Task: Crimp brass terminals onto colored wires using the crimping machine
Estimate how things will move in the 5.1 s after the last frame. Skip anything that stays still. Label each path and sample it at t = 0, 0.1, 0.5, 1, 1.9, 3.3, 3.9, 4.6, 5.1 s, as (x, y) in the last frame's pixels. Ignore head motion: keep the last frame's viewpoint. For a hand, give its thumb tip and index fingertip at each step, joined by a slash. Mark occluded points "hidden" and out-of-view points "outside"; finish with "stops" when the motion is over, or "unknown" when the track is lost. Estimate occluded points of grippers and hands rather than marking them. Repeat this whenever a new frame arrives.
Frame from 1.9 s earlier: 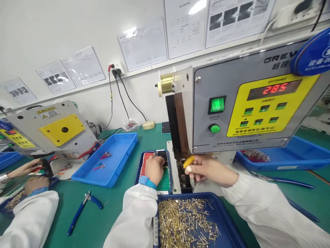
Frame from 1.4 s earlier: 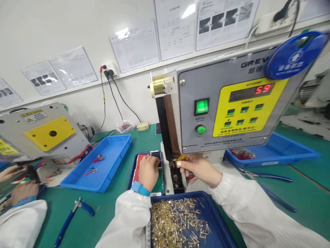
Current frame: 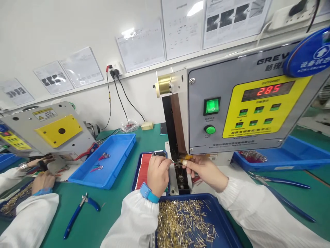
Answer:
bunch of short colored wires: (174, 163) (174, 161) (172, 162) (171, 166) (175, 163) (174, 162) (175, 162) (198, 173) (196, 172)
small brass terminal: (180, 162) (180, 160) (177, 161) (178, 165) (180, 162) (180, 162) (180, 161) (205, 173) (205, 175)
right hand: (182, 160)/(184, 166) (181, 160)/(184, 166) (181, 161)/(184, 167) (182, 164)/(188, 173) (182, 160)/(185, 166) (182, 160)/(186, 165) (181, 160)/(186, 166) (205, 169)/(208, 171) (189, 192)/(200, 203)

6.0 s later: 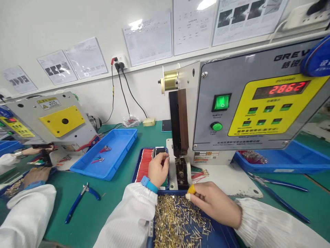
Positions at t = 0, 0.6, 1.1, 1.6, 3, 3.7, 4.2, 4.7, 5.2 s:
small brass terminal: hidden hidden hidden hidden hidden hidden (189, 212) (188, 206) (189, 203)
right hand: (188, 193)/(200, 203) (188, 193)/(200, 202) (190, 209)/(200, 209) (190, 202)/(194, 207) (192, 213)/(198, 215) (192, 213)/(197, 215) (193, 213)/(196, 216) (192, 205)/(192, 207) (193, 200)/(188, 204)

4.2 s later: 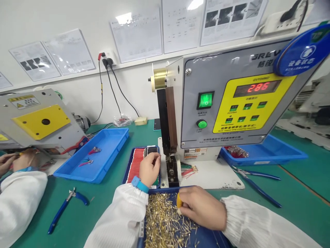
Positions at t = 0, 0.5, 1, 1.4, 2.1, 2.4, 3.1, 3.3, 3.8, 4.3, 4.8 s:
bunch of short colored wires: hidden hidden hidden hidden (136, 157) (137, 157) (153, 162) (155, 164) (155, 163) (152, 161) (153, 161)
small brass terminal: (178, 209) (178, 203) (178, 200) (177, 198) (176, 196) (177, 199) stops
left hand: (159, 158)/(161, 158) (158, 158)/(160, 157) (158, 158)/(160, 158) (159, 158)/(161, 158) (135, 158)/(136, 159) (134, 157)/(136, 159) (150, 161)/(153, 163) (150, 164)/(153, 167) (149, 164)/(152, 166) (150, 158)/(152, 159) (150, 158)/(152, 161)
right hand: (183, 209)/(185, 212) (181, 201)/(181, 203) (182, 196)/(177, 201) (180, 197)/(178, 202) (178, 194)/(178, 201) (178, 196)/(178, 201) (181, 195)/(177, 202) (181, 195)/(179, 202) (180, 194)/(179, 202) (180, 195)/(178, 203) (180, 196)/(183, 203)

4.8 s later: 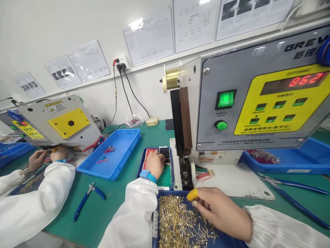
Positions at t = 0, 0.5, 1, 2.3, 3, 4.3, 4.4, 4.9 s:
bunch of short colored wires: (166, 161) (164, 156) (172, 156) (178, 158) stops
small brass terminal: (191, 201) (191, 199) (184, 178) (185, 157) stops
left hand: (162, 158)/(164, 160) (162, 156)/(163, 158) (169, 156)/(171, 158) (171, 159)/(176, 158) stops
right hand: (195, 198)/(198, 206) (193, 197)/(195, 204) (185, 181)/(188, 180) (186, 157)/(189, 162) (187, 155)/(189, 160) stops

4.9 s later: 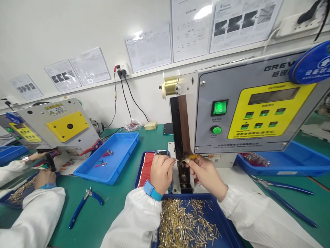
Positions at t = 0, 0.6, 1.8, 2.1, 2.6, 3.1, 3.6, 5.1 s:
blue-handled cutting pliers: (277, 189) (277, 189) (277, 189) (277, 189) (277, 189) (277, 189) (277, 189) (185, 190)
bunch of short colored wires: (178, 161) (178, 160) (177, 161) (178, 161) (163, 157) (187, 178) (190, 185) (169, 166)
left hand: (172, 162)/(175, 161) (173, 162)/(175, 161) (172, 162)/(174, 162) (173, 163)/(175, 162) (162, 159)/(163, 154) (186, 180)/(188, 181) (187, 182)/(187, 182) (164, 165)/(165, 164)
right hand: (187, 158)/(189, 163) (186, 160)/(191, 164) (186, 159)/(191, 165) (186, 159)/(191, 166) (204, 169)/(199, 164) (190, 182)/(186, 175) (199, 188)/(198, 186) (195, 195)/(197, 196)

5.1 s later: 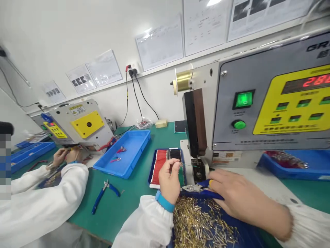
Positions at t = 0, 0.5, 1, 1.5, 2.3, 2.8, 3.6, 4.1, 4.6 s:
blue-handled cutting pliers: (202, 188) (205, 180) (205, 178) (204, 178) (204, 176) (206, 177) (207, 174) (207, 175) (208, 177)
bunch of short colored wires: (183, 163) (191, 169) stops
left hand: (178, 161)/(179, 161) (188, 166)/(188, 167) (189, 167)/(189, 167) (189, 167)/(191, 167) (188, 168)/(191, 169) stops
right hand: (213, 194)/(215, 196) (209, 185)/(214, 189) (210, 183)/(215, 188) (210, 184)/(215, 189) (213, 182)/(214, 183) (211, 182)/(215, 186) (213, 177)/(212, 176) (215, 178)/(214, 178) (214, 179)/(219, 183)

